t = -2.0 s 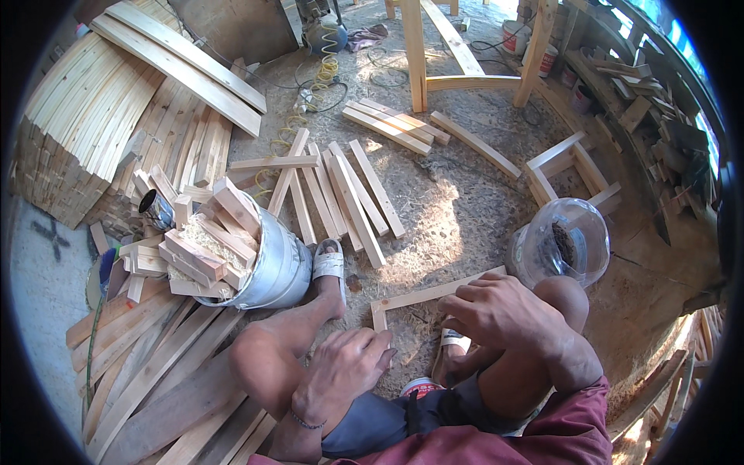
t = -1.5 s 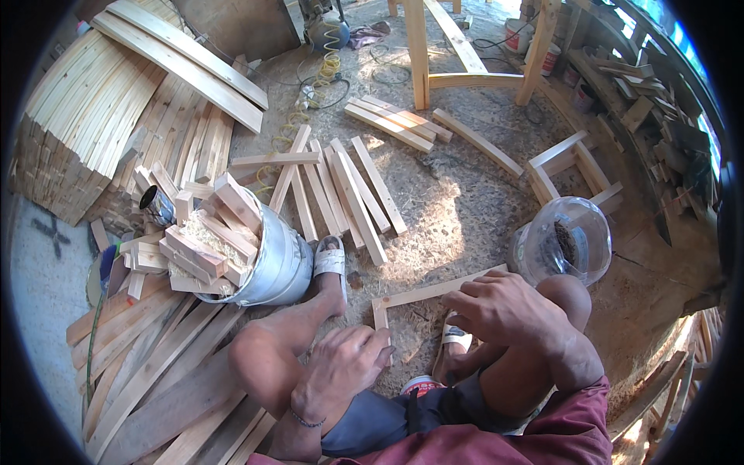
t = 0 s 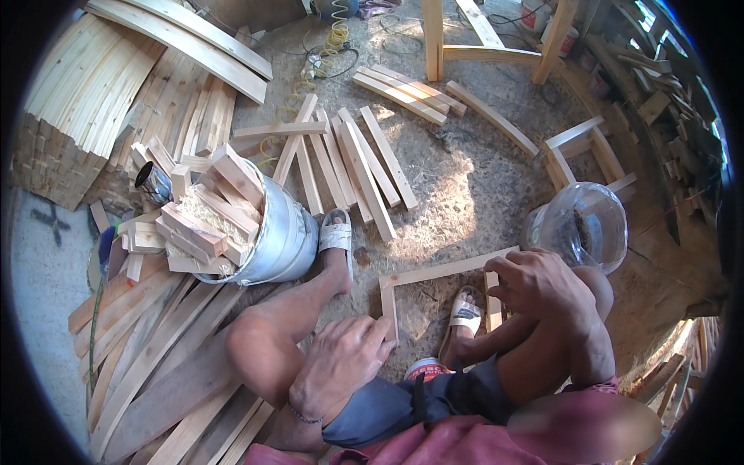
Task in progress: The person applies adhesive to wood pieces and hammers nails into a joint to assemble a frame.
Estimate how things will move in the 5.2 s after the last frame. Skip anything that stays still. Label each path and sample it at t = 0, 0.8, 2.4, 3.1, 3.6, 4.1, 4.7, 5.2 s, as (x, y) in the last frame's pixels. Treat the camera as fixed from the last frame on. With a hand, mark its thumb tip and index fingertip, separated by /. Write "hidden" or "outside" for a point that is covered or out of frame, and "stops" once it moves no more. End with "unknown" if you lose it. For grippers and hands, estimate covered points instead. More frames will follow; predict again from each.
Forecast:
U-shaped wooden frame: (446, 270) (446, 270) (446, 270) (446, 270) (446, 270) (446, 270) (446, 270) (459, 248)
left hand: (388, 347)/(385, 326) (391, 351)/(386, 324) outside outside outside outside (290, 349)/(294, 359) (250, 299)/(254, 279)
right hand: (496, 294)/(494, 269) (500, 290)/(500, 264) (497, 294)/(497, 272) (505, 297)/(509, 281) (515, 297)/(518, 282) (519, 300)/(516, 275) (446, 275)/(447, 246) (430, 253)/(428, 244)

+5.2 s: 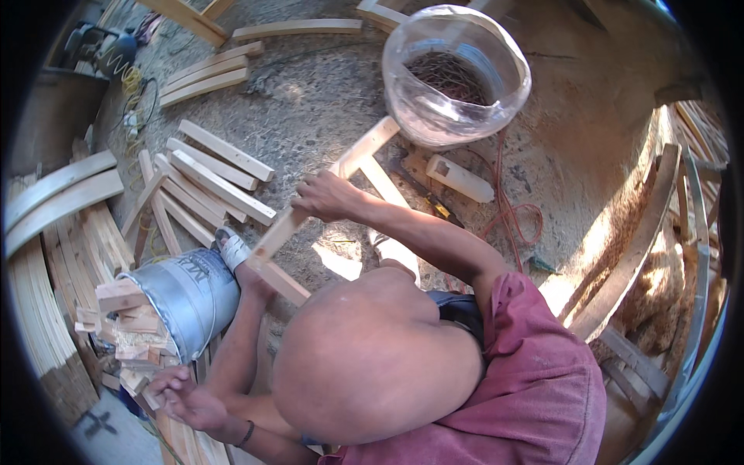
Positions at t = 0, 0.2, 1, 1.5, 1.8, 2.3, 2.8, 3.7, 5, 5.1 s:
U-shaped wooden frame: (316, 192) (264, 178) (268, 218) (249, 265) (241, 283) (242, 300) (244, 302) (240, 295) (240, 305) (239, 307)
white plastic glue bottle: (460, 179) (460, 179) (460, 179) (460, 179) (460, 179) (460, 179) (399, 78) (308, 95) stops
left hand: (166, 400)/(162, 382) (141, 387)/(132, 369) (251, 306)/(228, 295) (266, 298)/(248, 290) (266, 298)/(247, 289) (264, 302)/(247, 292) (264, 299)/(240, 291) (273, 300)/(251, 295) stops
right hand: (306, 209)/(298, 203) (257, 186)/(247, 171) (294, 208)/(296, 199) (366, 190)/(365, 183) (432, 171)/(433, 155) (455, 192)/(453, 171) (379, 115)/(378, 82) (277, 131)/(286, 97) (274, 125)/(285, 93) (274, 124)/(285, 92)

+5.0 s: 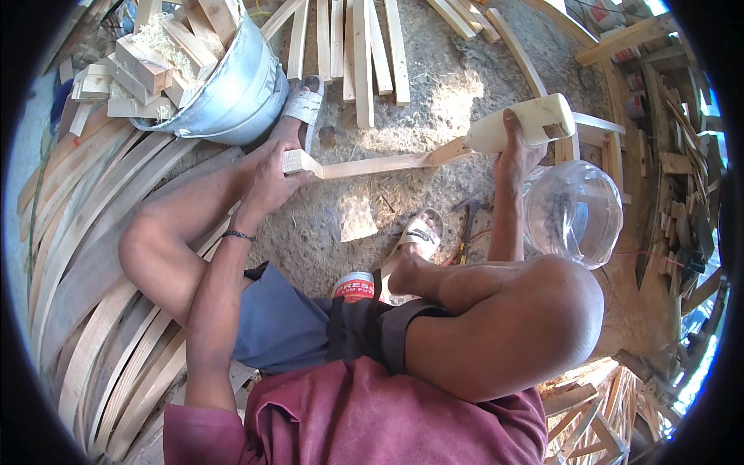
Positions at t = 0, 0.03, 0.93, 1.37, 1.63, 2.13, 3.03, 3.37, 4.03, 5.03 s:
U-shaped wooden frame: (372, 166) (371, 166) (369, 167) (350, 171) (350, 171) (364, 169) (359, 172) (356, 173) (369, 170) (382, 160)
white plastic glue bottle: (521, 124) (520, 124) (497, 92) (289, 108) (281, 109) (384, 88) (497, 268) stops
left hand: (308, 176)/(293, 150) (309, 175)/(294, 149) (305, 177)/(301, 147) (310, 178)/(306, 156) (313, 174)/(310, 153) (317, 173)/(310, 147) (276, 169)/(271, 145) (282, 166)/(271, 145) (275, 167)/(281, 144) (350, 89)/(370, 91)
right hand: (508, 113)/(525, 109) (508, 113)/(526, 108) (498, 83)/(504, 66) (276, 133)/(287, 96) (276, 129)/(286, 95) (385, 84)/(401, 60) (457, 300)/(479, 290) (446, 296)/(467, 284) (433, 297)/(450, 286) (422, 303)/(434, 291)

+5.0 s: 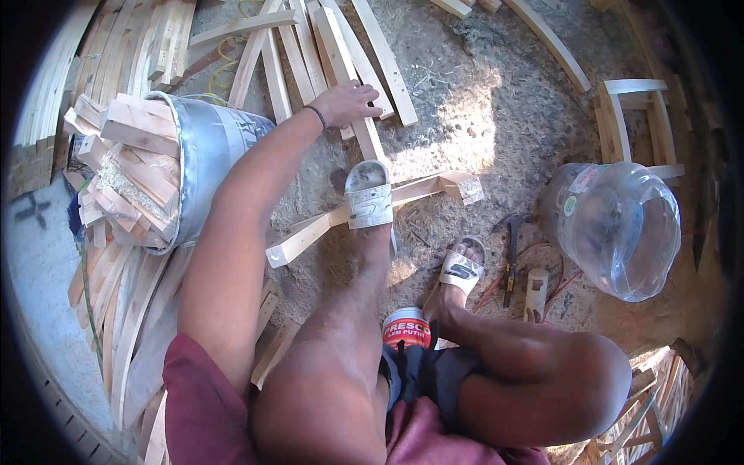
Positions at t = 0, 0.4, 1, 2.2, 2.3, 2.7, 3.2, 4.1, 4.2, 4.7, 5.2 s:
long wooden batten: (348, 79) (353, 86) (355, 78) (399, 204) (396, 201) (386, 201) (377, 209) (361, 212) (356, 214) (344, 220) (354, 214)
left hand: (351, 117)/(375, 112) (360, 122)/(373, 120) (360, 122)/(377, 110) (460, 195)/(452, 151) (451, 196)/(445, 155) (438, 198)/(436, 160) (461, 193)/(447, 158) (458, 200)/(445, 154) (452, 197)/(438, 156) (456, 196)/(446, 166) (457, 198)/(456, 163)
right hand: (473, 328)/(483, 315) (494, 298)/(503, 285) (430, 244)/(432, 241) (457, 237)/(457, 232) (467, 233)/(466, 227) (471, 196)/(474, 175) (470, 195)/(472, 175) (519, 183)/(515, 165) (521, 176)/(521, 154) (488, 178)/(482, 159) (471, 187)/(475, 164)

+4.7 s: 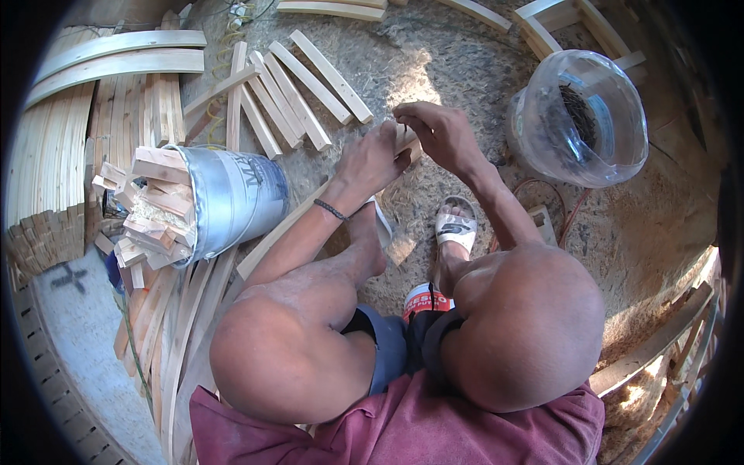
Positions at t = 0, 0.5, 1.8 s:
claw hammer with black and yellow handle: (499, 197) (499, 197) (484, 149)
right hand: (410, 125)/(395, 111) (403, 139)/(394, 119) (488, 176)/(484, 168)

